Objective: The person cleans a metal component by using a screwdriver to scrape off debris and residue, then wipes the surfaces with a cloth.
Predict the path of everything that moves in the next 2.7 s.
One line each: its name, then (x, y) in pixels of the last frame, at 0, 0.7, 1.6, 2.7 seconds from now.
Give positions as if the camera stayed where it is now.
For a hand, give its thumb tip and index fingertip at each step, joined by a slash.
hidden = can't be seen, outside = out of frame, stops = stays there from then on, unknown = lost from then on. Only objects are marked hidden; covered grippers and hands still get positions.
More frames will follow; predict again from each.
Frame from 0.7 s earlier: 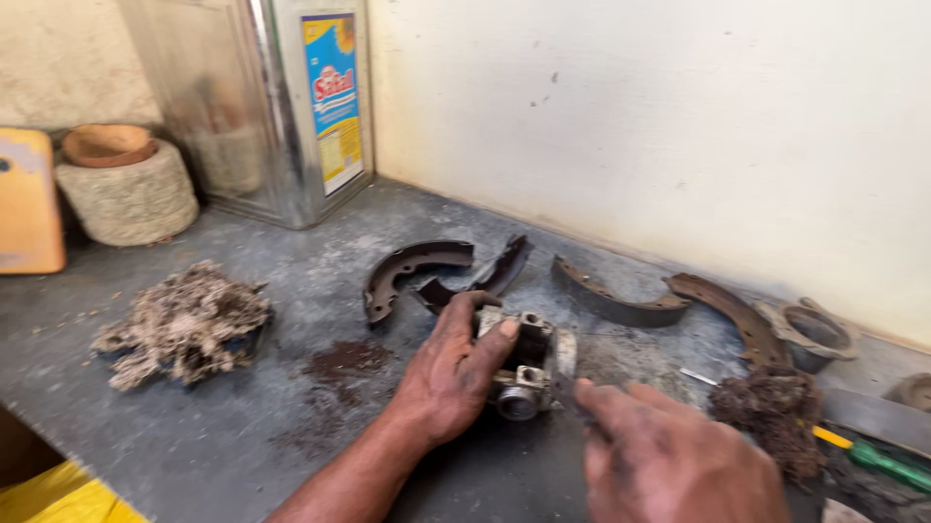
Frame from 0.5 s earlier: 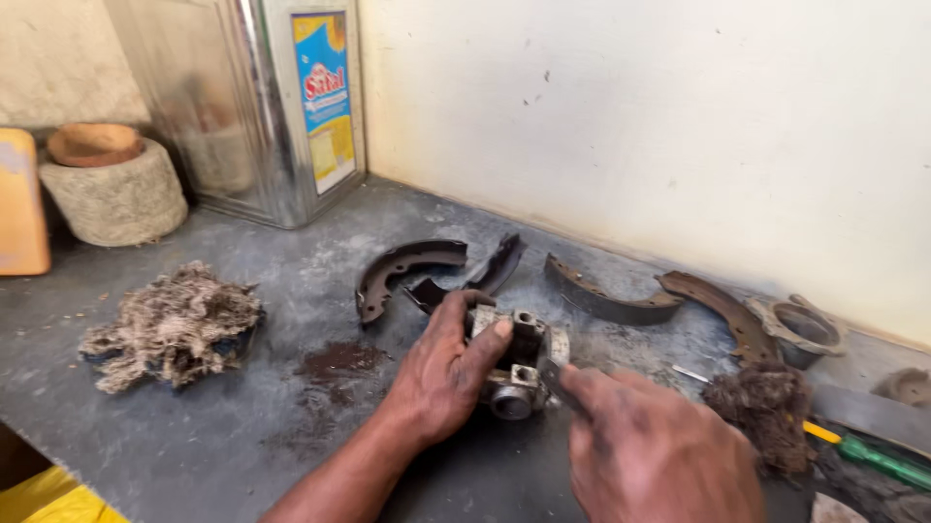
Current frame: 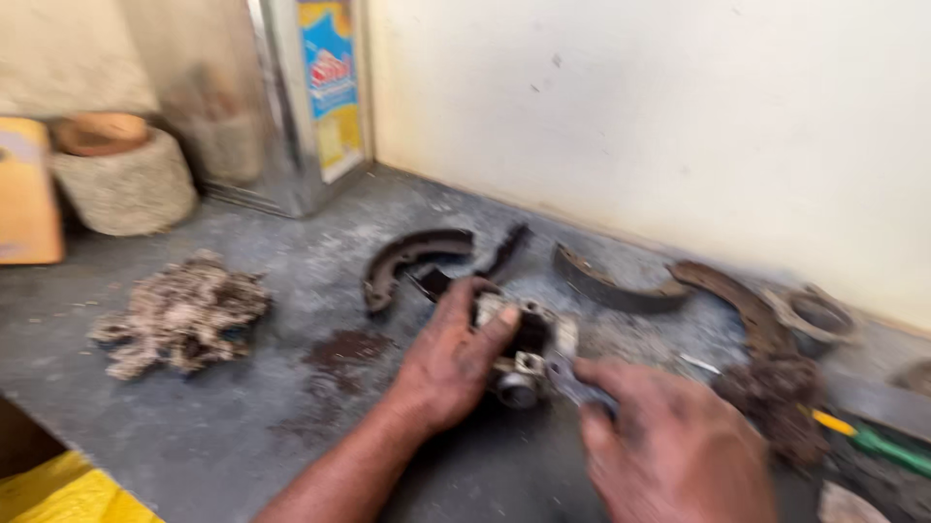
flat metal scraper blade: (580, 389) (598, 392) (579, 370) (550, 393)
left hand: (510, 306)/(480, 285) (504, 299)/(487, 307) (509, 306)/(491, 300) (525, 333)/(488, 292)
right hand: (590, 426)/(583, 386) (614, 421)/(604, 385) (589, 390)/(586, 351) (574, 422)/(557, 384)

